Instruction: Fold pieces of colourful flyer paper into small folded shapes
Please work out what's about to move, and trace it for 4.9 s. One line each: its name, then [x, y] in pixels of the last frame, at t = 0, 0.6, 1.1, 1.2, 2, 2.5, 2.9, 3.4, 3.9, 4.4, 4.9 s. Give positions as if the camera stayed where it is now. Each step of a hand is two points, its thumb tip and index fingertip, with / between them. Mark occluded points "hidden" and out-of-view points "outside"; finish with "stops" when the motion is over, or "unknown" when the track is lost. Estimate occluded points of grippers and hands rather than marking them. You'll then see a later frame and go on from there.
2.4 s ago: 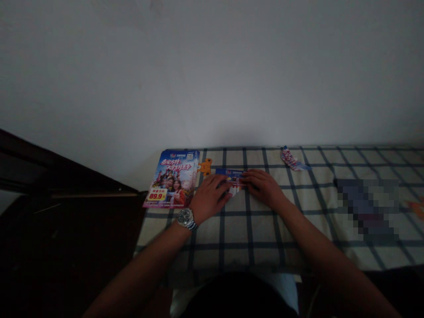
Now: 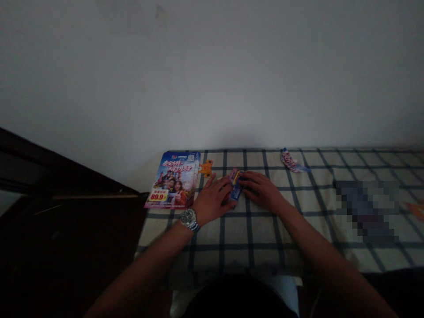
left hand: [236, 203]/[235, 191] [232, 199]/[233, 183] [229, 192]/[233, 185] [228, 192]/[233, 185] [224, 190]/[229, 183] [223, 183]/[225, 177] [221, 182]/[221, 169] [221, 182]/[222, 172] [228, 190]/[232, 182] [233, 202]/[240, 194] [231, 196]/[235, 186]
right hand: [244, 191]/[238, 184] [243, 192]/[239, 187] [243, 192]/[238, 185] [244, 190]/[238, 183] [249, 185]/[244, 182] [253, 180]/[249, 179] [251, 180]/[250, 176] [245, 185]/[243, 173] [242, 188]/[239, 180] [243, 189]/[240, 180] [241, 193]/[238, 188]

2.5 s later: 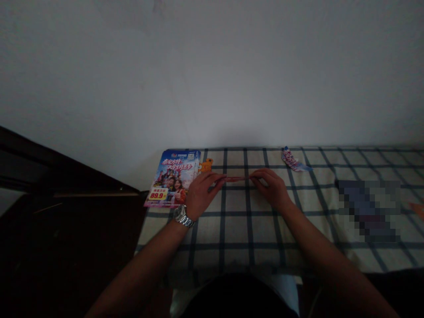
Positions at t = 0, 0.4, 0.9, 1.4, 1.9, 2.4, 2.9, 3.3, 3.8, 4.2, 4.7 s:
left hand: [223, 182]/[225, 176] [221, 181]/[221, 168] [221, 181]/[222, 171] [228, 189]/[232, 181] [234, 201]/[240, 193] [231, 195]/[235, 185] [230, 193]/[233, 182] [232, 199]/[237, 185] [229, 198]/[239, 187] [229, 196]/[234, 187] [229, 196]/[233, 187]
right hand: [253, 179]/[249, 178] [252, 179]/[250, 175] [245, 184]/[244, 172] [242, 187]/[240, 178] [243, 188]/[240, 179] [241, 192]/[238, 187] [240, 197]/[235, 192] [243, 190]/[237, 184] [241, 193]/[236, 187] stops

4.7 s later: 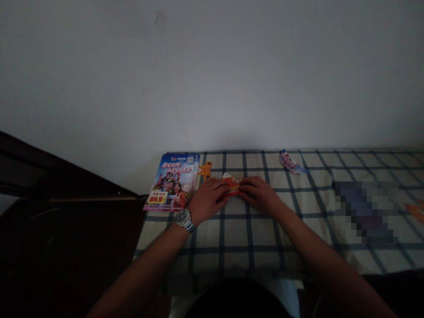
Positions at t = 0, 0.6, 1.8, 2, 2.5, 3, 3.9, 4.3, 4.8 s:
folded blue and red flyer paper: [231, 186] [232, 186] [232, 185] [233, 185] [233, 188] [234, 187] [233, 191] [236, 193] [239, 193]
left hand: [229, 199]/[233, 190] [230, 197]/[232, 193] [230, 198]/[231, 191] [229, 195]/[231, 190] [230, 191]/[232, 185] [230, 193]/[235, 189] [239, 206]/[237, 192] [239, 211]/[241, 195] [234, 203]/[242, 194]

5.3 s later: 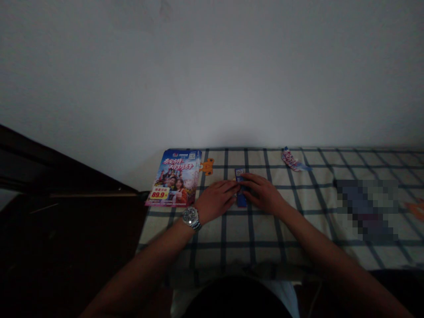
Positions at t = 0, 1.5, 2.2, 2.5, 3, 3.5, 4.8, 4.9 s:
left hand: [235, 199]/[242, 189] [233, 198]/[242, 189] [234, 199]/[242, 190] [236, 198]/[242, 189] [239, 195]/[242, 188] stops
right hand: [246, 193]/[239, 183] [242, 200]/[238, 183] [243, 200]/[238, 183] [242, 199]/[238, 183] [244, 196]/[239, 184] [245, 192]/[239, 184] [246, 180]/[244, 178] [245, 180]/[244, 179]

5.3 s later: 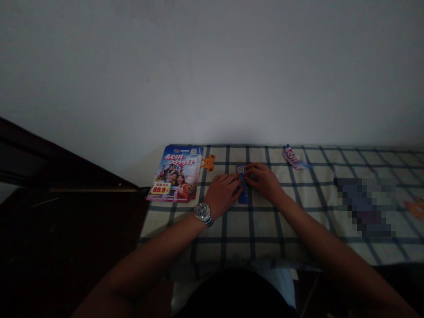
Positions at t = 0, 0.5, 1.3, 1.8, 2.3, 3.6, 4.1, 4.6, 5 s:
right hand: [246, 178]/[245, 177] [246, 177]/[244, 176] [244, 164]/[244, 165] [247, 169]/[246, 169] [247, 176]/[245, 176] [249, 199]/[243, 180] [249, 201]/[243, 182] [251, 206]/[245, 197] [253, 216]/[246, 206]

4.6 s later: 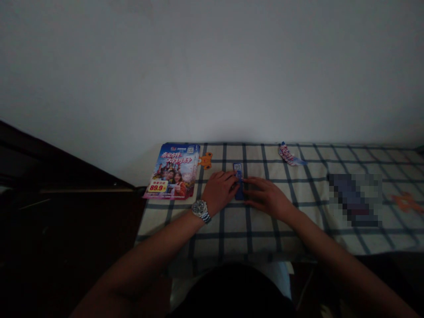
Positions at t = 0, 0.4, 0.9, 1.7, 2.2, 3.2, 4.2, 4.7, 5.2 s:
right hand: [247, 203]/[242, 194] [250, 212]/[243, 202] [250, 210]/[243, 201] [244, 178]/[240, 169] [242, 177]/[240, 165] [242, 178]/[240, 164] [241, 181]/[237, 177] stops

